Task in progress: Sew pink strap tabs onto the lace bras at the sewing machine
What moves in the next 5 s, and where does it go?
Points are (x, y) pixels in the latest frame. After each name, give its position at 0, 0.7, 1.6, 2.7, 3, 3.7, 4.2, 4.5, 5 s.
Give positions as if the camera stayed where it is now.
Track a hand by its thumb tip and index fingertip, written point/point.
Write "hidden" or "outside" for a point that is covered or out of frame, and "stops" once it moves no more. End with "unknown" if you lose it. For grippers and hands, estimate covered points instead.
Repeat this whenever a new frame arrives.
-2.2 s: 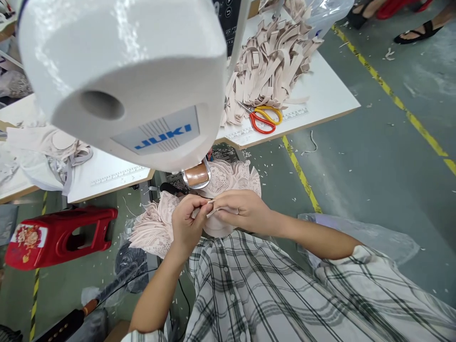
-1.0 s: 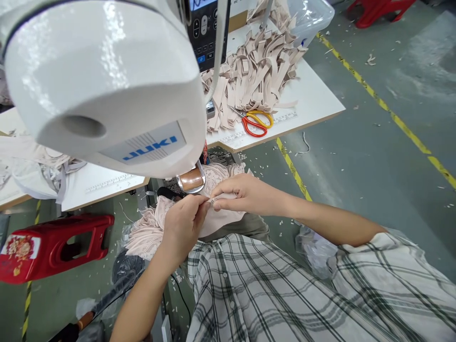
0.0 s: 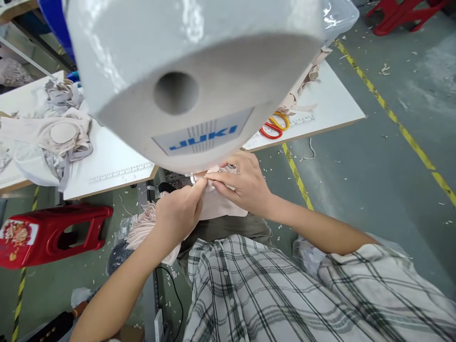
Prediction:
pink lace bra: (219, 201) (227, 193) (233, 192) (224, 189) (230, 204) (213, 215) (221, 210) (222, 212) (235, 201)
red and yellow scissors: (272, 125) (272, 125) (272, 125) (272, 125) (272, 125) (272, 125) (272, 125) (272, 125) (273, 116)
left hand: (194, 194)/(204, 181) (201, 191)/(206, 178) (203, 190)/(206, 176) (196, 189)/(192, 186) (211, 207)/(216, 208) (186, 206)/(187, 209) (202, 207)/(207, 210) (202, 205)/(208, 211) (207, 198)/(206, 210)
right hand: (216, 181)/(207, 177) (219, 170)/(207, 163) (215, 163)/(199, 155) (219, 171)/(217, 164) (225, 210)/(228, 213) (198, 205)/(199, 203) (211, 209)/(204, 198) (208, 205)/(204, 201) (271, 127)/(266, 117)

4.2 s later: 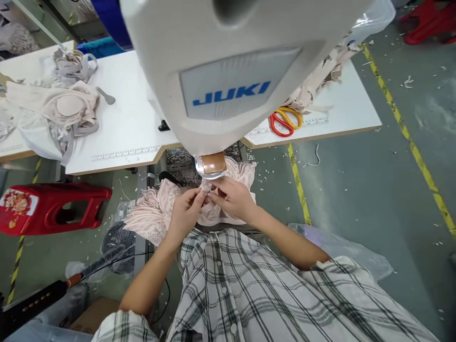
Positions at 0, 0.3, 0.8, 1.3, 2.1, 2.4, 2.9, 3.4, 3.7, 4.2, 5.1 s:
pink lace bra: (222, 198) (223, 200) (237, 192) (228, 197) (225, 191) (224, 188) (222, 195) (222, 203) (232, 191) (237, 183) (233, 174)
red and yellow scissors: (283, 120) (283, 120) (284, 110) (265, 197) (235, 207) (226, 204) (251, 198) (275, 125) stops
left hand: (204, 192)/(208, 197) (204, 191)/(209, 198) (209, 185)/(207, 197) (206, 185)/(210, 188) (204, 183)/(203, 195) (201, 185)/(204, 192) (191, 184)/(194, 185) (183, 183)/(186, 183) (228, 199)/(217, 205) (212, 176)/(211, 167) (207, 169)/(208, 166)
right hand: (212, 196)/(206, 185) (209, 192)/(206, 187) (284, 121)/(281, 111) (270, 201)/(262, 182) (236, 220)/(232, 199) (227, 211)/(220, 194) (251, 203)/(244, 191) (270, 124)/(271, 115) (227, 229)/(216, 202) (223, 147)/(229, 146) (217, 133)/(218, 134)

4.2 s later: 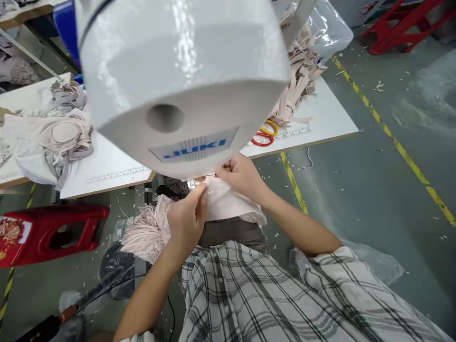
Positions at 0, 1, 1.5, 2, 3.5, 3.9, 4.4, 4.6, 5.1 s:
pink lace bra: (228, 201) (223, 192) (223, 190) (217, 195) (217, 213) (226, 216) (229, 220) (228, 220) (247, 209)
left hand: (204, 196)/(203, 186) (199, 189)/(199, 184) (198, 190)/(198, 188) (192, 190)/(194, 187) (202, 206)/(199, 196) (209, 218)/(211, 224) (224, 232)/(223, 251) (219, 233)/(226, 235) (224, 206)/(211, 185)
right hand: (212, 168)/(217, 166) (204, 154)/(206, 155) (205, 153)/(205, 153) (205, 163)/(202, 161) (224, 196)/(223, 192) (231, 249)/(231, 248) (250, 198)/(239, 190) (261, 207)/(253, 204) (276, 208)/(269, 212)

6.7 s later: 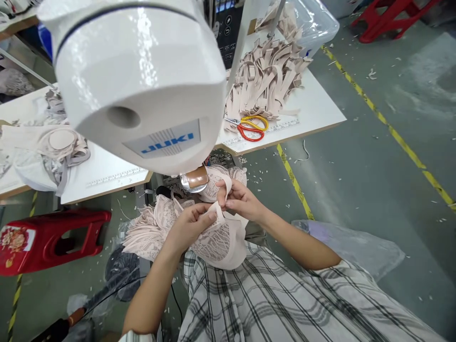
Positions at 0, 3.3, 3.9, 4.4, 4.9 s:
pink lace bra: (219, 234) (214, 199) (214, 195) stops
left hand: (219, 214)/(222, 216) (196, 183)/(200, 178) (189, 186)/(193, 181) (184, 188)/(189, 184) (183, 188)/(187, 183)

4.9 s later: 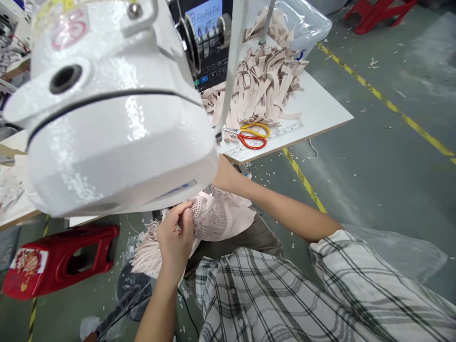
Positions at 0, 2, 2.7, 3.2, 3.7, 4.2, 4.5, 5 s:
pink lace bra: (218, 215) (225, 206) (219, 207) (217, 207) (217, 208) (243, 216) (248, 225) (214, 229)
pink strap tab: hidden hidden hidden hidden hidden (218, 189) (223, 217) (91, 236)
left hand: (187, 210)/(191, 204) (217, 212)/(206, 192) (193, 210)/(181, 195) (181, 206)/(183, 199) (179, 207)/(182, 201) (199, 212)/(211, 209) (214, 216)/(230, 215) (49, 236)/(50, 241)

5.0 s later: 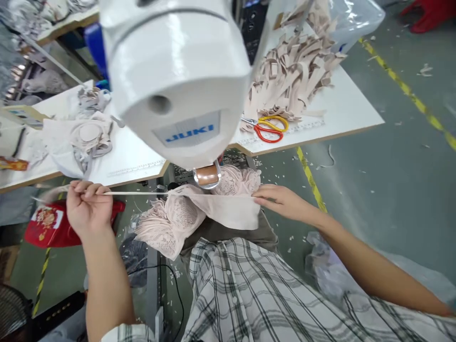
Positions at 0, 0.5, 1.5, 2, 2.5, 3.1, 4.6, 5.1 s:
pink lace bra: (217, 204) (219, 194) (218, 199) (222, 189) (223, 194) (220, 190) (218, 196) (219, 195)
pink strap tab: (107, 193) (137, 189) hidden hidden hidden hidden hidden hidden
left hand: (73, 186)/(75, 188) (130, 184)/(141, 190) (225, 209)/(240, 207) (222, 204)/(221, 208) (235, 223)/(224, 232) (217, 192)/(221, 202) (221, 207)/(221, 199) (224, 207)/(225, 202)
right hand: (255, 200)/(252, 204) (251, 183)/(253, 180) (230, 192)/(230, 193) (228, 213)/(229, 203) (236, 230)/(235, 223) (221, 208)/(221, 212) (227, 203)/(225, 207) (230, 208)/(230, 210)

